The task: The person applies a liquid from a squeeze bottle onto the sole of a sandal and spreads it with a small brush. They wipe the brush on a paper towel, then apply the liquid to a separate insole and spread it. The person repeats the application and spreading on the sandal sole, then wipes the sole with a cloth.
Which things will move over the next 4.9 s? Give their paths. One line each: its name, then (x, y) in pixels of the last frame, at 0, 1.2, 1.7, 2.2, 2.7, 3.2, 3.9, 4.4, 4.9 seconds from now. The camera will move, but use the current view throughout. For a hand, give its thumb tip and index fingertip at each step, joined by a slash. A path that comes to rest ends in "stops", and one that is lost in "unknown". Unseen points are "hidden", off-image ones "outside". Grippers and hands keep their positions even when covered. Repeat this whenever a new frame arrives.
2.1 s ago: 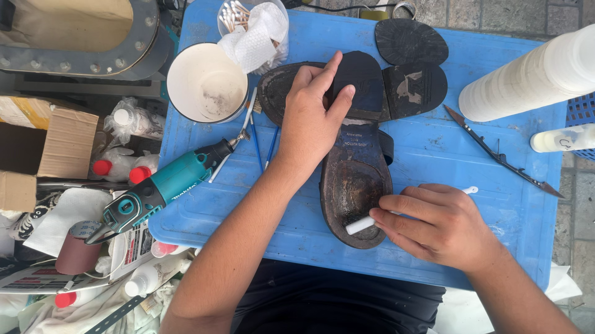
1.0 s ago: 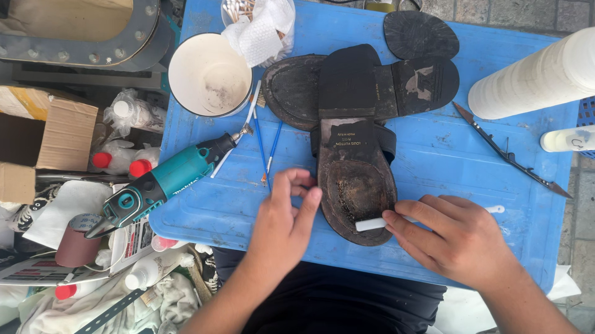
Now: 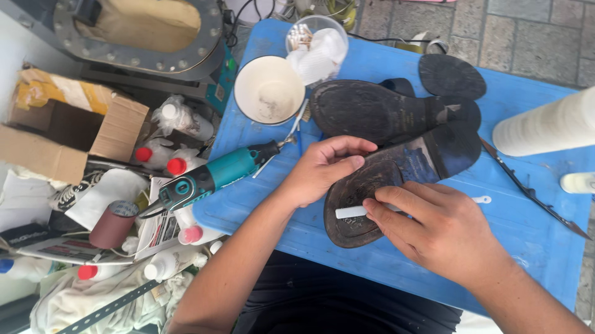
white toothbrush with black bristles: (413, 205) (409, 233) (418, 235) (437, 228) (436, 224) (417, 239) (430, 227) (423, 225) (418, 237)
left hand: (362, 161)/(375, 146) (356, 165)/(370, 154) (343, 174)/(358, 164) (345, 174)/(358, 165) (343, 174)/(358, 165) (312, 161)/(358, 165) (333, 195)/(350, 168) stops
right hand: (379, 220)/(370, 206) (374, 231)/(377, 218) (385, 228)/(388, 217) (404, 220)/(406, 211) (398, 220)/(401, 210) (385, 235)/(385, 223) (399, 221)/(398, 211) (395, 235)/(384, 216) (396, 244)/(382, 225)

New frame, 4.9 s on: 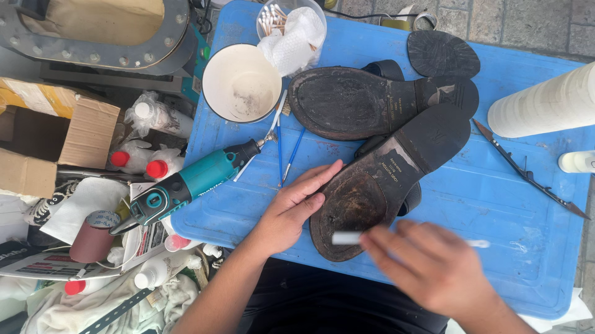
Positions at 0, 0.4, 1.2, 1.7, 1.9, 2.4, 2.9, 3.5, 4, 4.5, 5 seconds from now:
black sandal with brown sticky sole: (388, 178) (389, 177) (391, 177) (396, 173) (396, 173) (396, 173) (396, 173) (396, 173) (396, 173) (399, 179) (314, 165)
white toothbrush with black bristles: (411, 240) (467, 207) (486, 209) (488, 203) (489, 198) (527, 183) (585, 188) (553, 193) (580, 221) stops
left hand: (323, 198)/(339, 166) (346, 254)/(333, 159) (375, 216)/(339, 161) (349, 193)/(332, 158) (344, 219)/(355, 200) (411, 269)/(400, 188) (409, 260)/(405, 182) (416, 254)/(416, 178) (412, 250)/(412, 177) (375, 254)/(340, 166) (270, 247)/(220, 120)
right hand: (388, 248)/(372, 230) (433, 195)/(446, 189) (444, 196)/(456, 194) (451, 192)/(461, 192) (463, 190)/(469, 188) (488, 181)/(504, 177) (534, 188)/(542, 182) (516, 193)/(524, 187) (505, 175)/(520, 166) (459, 150)/(470, 120) (440, 124)/(438, 94)

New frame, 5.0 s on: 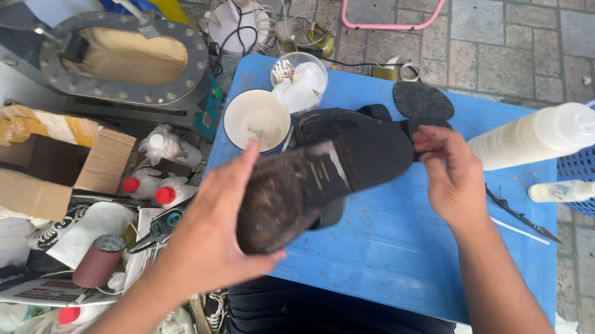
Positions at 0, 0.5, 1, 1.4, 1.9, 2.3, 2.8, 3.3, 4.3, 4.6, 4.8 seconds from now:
black sandal with brown sticky sole: (324, 178) (336, 119) (366, 62) (409, 84) (390, 93) (392, 91) (381, 94) (373, 103) stops
black sandal with worn, patchy heel: (363, 122) (377, 161) (398, 211) (394, 238) (388, 235) (388, 235) (388, 235) (388, 235) (349, 249) stops
black oval sole piece: (423, 101) (423, 101) (423, 101) (423, 101) (415, 103) (455, 112) (470, 115) (466, 124) stops
left hand: (279, 255)/(247, 141) (265, 177)/(266, 35) (311, 138)/outside (387, 159)/(334, 60) (383, 155)/(333, 85) (378, 152)/(336, 81) (369, 161)/(336, 88) (347, 161)/(335, 121) (323, 294)/(331, 222) (338, 283)/(325, 222) (302, 192)/(293, 167)
right hand: (425, 152)/(422, 128) (382, 190)/(383, 117) (406, 251)/(390, 178) (413, 258)/(399, 205) (396, 127)/(427, 73) (422, 126)/(441, 83) (436, 139)/(439, 96) (448, 178)/(443, 154) (402, 272)/(402, 216) (345, 153)/(339, 121) (309, 114)/(303, 98)

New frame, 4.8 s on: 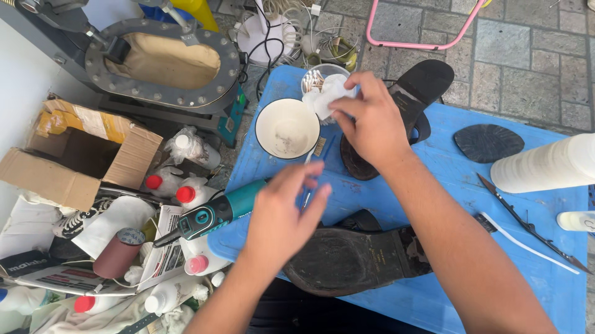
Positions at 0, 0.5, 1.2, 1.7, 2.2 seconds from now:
white textured paper towel: (332, 96) (384, 77) (411, 141) (410, 253) (404, 246)
left hand: (327, 191)/(319, 166) (341, 94)/(341, 79) (335, 93)/(346, 84) (362, 301)/(362, 281) (406, 210)/(415, 199)
right hand: (336, 117)/(331, 101) (418, 72)/(414, 70) (503, 168)/(498, 164) (449, 204)/(458, 198) (422, 234)/(442, 184)

